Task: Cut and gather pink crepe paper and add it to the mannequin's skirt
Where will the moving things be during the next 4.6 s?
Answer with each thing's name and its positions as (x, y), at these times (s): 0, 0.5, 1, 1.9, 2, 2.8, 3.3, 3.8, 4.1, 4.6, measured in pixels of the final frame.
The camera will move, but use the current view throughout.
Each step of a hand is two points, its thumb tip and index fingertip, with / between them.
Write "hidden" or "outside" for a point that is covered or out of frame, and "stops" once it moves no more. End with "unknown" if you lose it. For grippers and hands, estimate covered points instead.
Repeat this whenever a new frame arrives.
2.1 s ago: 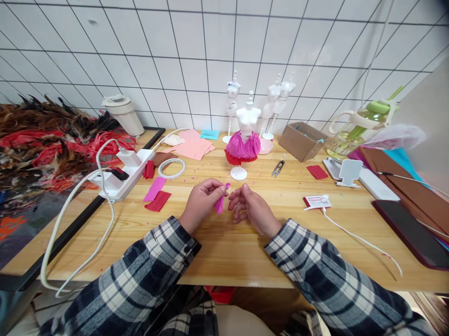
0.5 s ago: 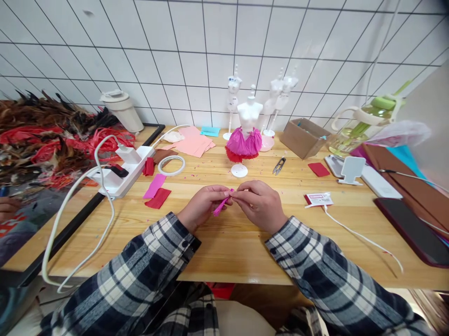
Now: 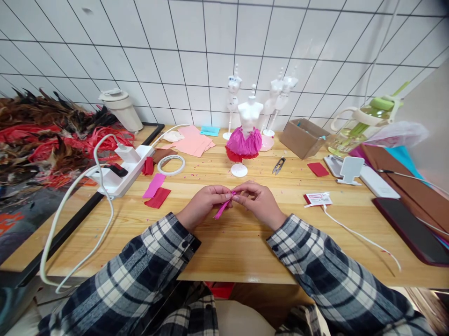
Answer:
gathered magenta crepe paper piece: (224, 205) (224, 199) (225, 200) (231, 196) (231, 197) (231, 201) (229, 195) (245, 176) (245, 141) (237, 137)
left hand: (234, 196)/(234, 200) (232, 190)/(237, 196) (233, 192)/(232, 197) (236, 194)/(232, 199) (235, 193)/(231, 197) (234, 196)/(231, 196) (239, 197)/(232, 197) (227, 180)/(223, 174) (242, 172)/(235, 165) (240, 168)/(240, 165)
right hand: (231, 198)/(231, 194) (236, 191)/(239, 193) (237, 192)/(233, 185) (235, 193)/(236, 189) (235, 194)/(235, 187) (234, 192)/(234, 193) (234, 190)/(233, 191) (252, 168)/(251, 163) (254, 132)/(254, 132) (247, 134)/(248, 132)

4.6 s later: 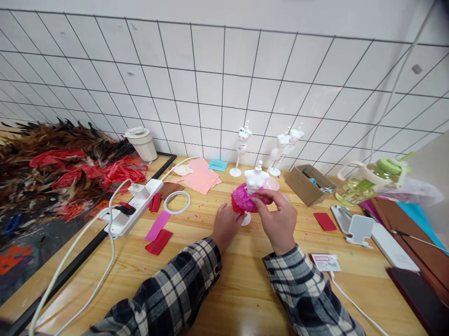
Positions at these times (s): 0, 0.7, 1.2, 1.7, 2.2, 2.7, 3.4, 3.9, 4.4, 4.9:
gathered magenta crepe paper piece: (245, 198) (247, 200) (251, 200) (255, 201) (252, 203) hidden hidden hidden hidden hidden
small white mannequin with magenta and red skirt: (250, 193) (254, 195) (256, 196) (255, 197) (253, 198) (253, 196) (258, 185) (246, 180) (247, 184) (252, 186)
left hand: (246, 214)/(245, 209) (246, 216)/(242, 216) (248, 217)/(242, 219) (245, 217)/(241, 217) (244, 216)/(240, 215) (240, 218)/(239, 217) (247, 219)/(246, 219) (240, 211)/(239, 207) (241, 220)/(243, 214) (244, 221)/(244, 219)
right hand: (255, 197)/(256, 194) (258, 196)/(266, 197) (258, 196)/(274, 173) (260, 200)/(271, 192) (262, 203)/(256, 196) (246, 205)/(276, 176) (260, 197)/(277, 176) (263, 206)/(264, 205) (250, 212)/(248, 207) (254, 211)/(253, 212)

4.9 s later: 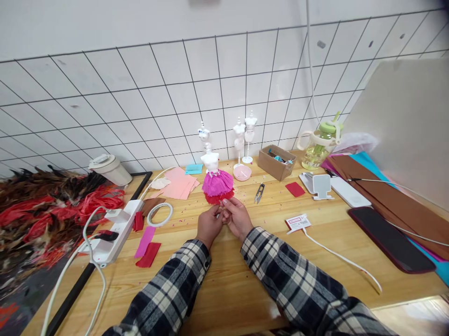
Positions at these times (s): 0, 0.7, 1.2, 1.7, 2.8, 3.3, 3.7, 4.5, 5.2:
small white mannequin with magenta and red skirt: (217, 179) (216, 181) (206, 178) (216, 179) (217, 180) (212, 188) (212, 181) (211, 183) (217, 182)
left hand: (224, 212)/(225, 210) (222, 215)/(223, 213) (216, 206)/(218, 201) (221, 208)/(223, 201) (220, 205)/(220, 205) (218, 205)/(221, 207) (219, 207)/(220, 206) (218, 207)/(219, 207) (217, 200)/(220, 197)
right hand: (224, 200)/(226, 202) (222, 203)/(224, 206) (223, 206)/(219, 206) (231, 206)/(237, 189) (230, 204)/(228, 197) (226, 214)/(220, 208) (225, 208)/(222, 200) (228, 206)/(227, 197) (228, 210)/(224, 208)

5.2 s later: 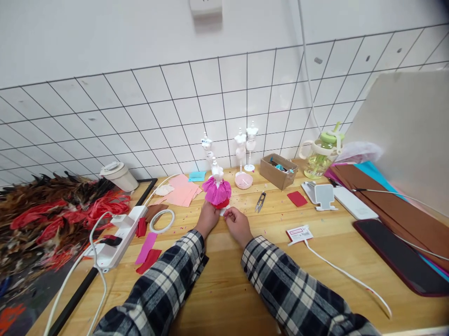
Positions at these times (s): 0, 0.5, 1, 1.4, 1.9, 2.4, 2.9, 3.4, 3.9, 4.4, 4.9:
pink crepe paper sheet with uneven edge: (182, 193) (181, 193) (167, 209) (165, 313) (164, 289) (166, 282) (151, 297) (151, 297) (180, 283) (88, 305) (145, 320)
folded stack of pink crepe paper: hidden hidden hidden (174, 206) (173, 198) (185, 235) (182, 266) (224, 286) (219, 304) (170, 251) (166, 233)
small pink crepe paper rectangle: hidden hidden hidden hidden hidden (182, 244) (178, 258) (180, 240) (205, 238) stops
left hand: (219, 208)/(221, 205) (183, 206)/(181, 203) (170, 211)/(175, 213) (167, 278)/(163, 289) (165, 272)/(164, 282) (165, 269)/(173, 268) (173, 258)/(175, 243) (173, 232)/(179, 239) (181, 274)/(178, 264) (94, 299)/(93, 292) (151, 292)/(162, 282)
right hand: (228, 219)/(225, 217) (228, 220)/(224, 219) (228, 221)/(226, 221) (193, 231)/(187, 228) (183, 204)/(184, 204) (199, 234)/(202, 230) (191, 254)/(191, 253) (232, 270)/(228, 269) (225, 286)/(229, 296) (179, 237)/(180, 241) (169, 282)/(165, 278)

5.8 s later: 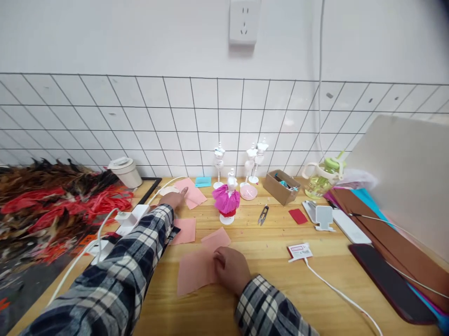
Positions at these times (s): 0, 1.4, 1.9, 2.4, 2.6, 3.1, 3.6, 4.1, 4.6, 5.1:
pink crepe paper sheet with uneven edge: (197, 271) (219, 268) (207, 265) (203, 276) (202, 273) (186, 273) (192, 242) (202, 258) (207, 257) (208, 261)
long pink crepe paper strip: hidden (198, 250) (292, 244) (382, 238) stops
small metal thread snips: (263, 215) (263, 215) (263, 215) (263, 215) (263, 215) (250, 227) (231, 245) (219, 260) (226, 259) (226, 261)
right hand: (220, 260)/(217, 262) (216, 289)/(210, 265) unknown

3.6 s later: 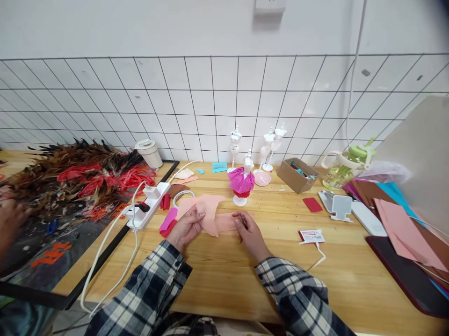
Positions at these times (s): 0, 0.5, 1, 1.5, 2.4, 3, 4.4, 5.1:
pink crepe paper sheet with uneven edge: (207, 214) (215, 228) (220, 229) (221, 232) stops
small metal thread snips: (242, 220) (230, 232) (237, 233) stops
left hand: (206, 216)/(208, 205) (214, 227)/(215, 215) (217, 230)/(219, 215) (220, 237)/(223, 222) (224, 230)/(224, 219) (223, 230)/(222, 219) (225, 234)/(224, 222) (227, 235)/(225, 222)
right hand: (237, 220)/(235, 218) (232, 229)/(229, 238) (238, 225)/(238, 240) (237, 227)/(238, 242) (236, 228)/(237, 242) (235, 230)/(238, 243) (233, 231)/(236, 243) (232, 232)/(237, 234)

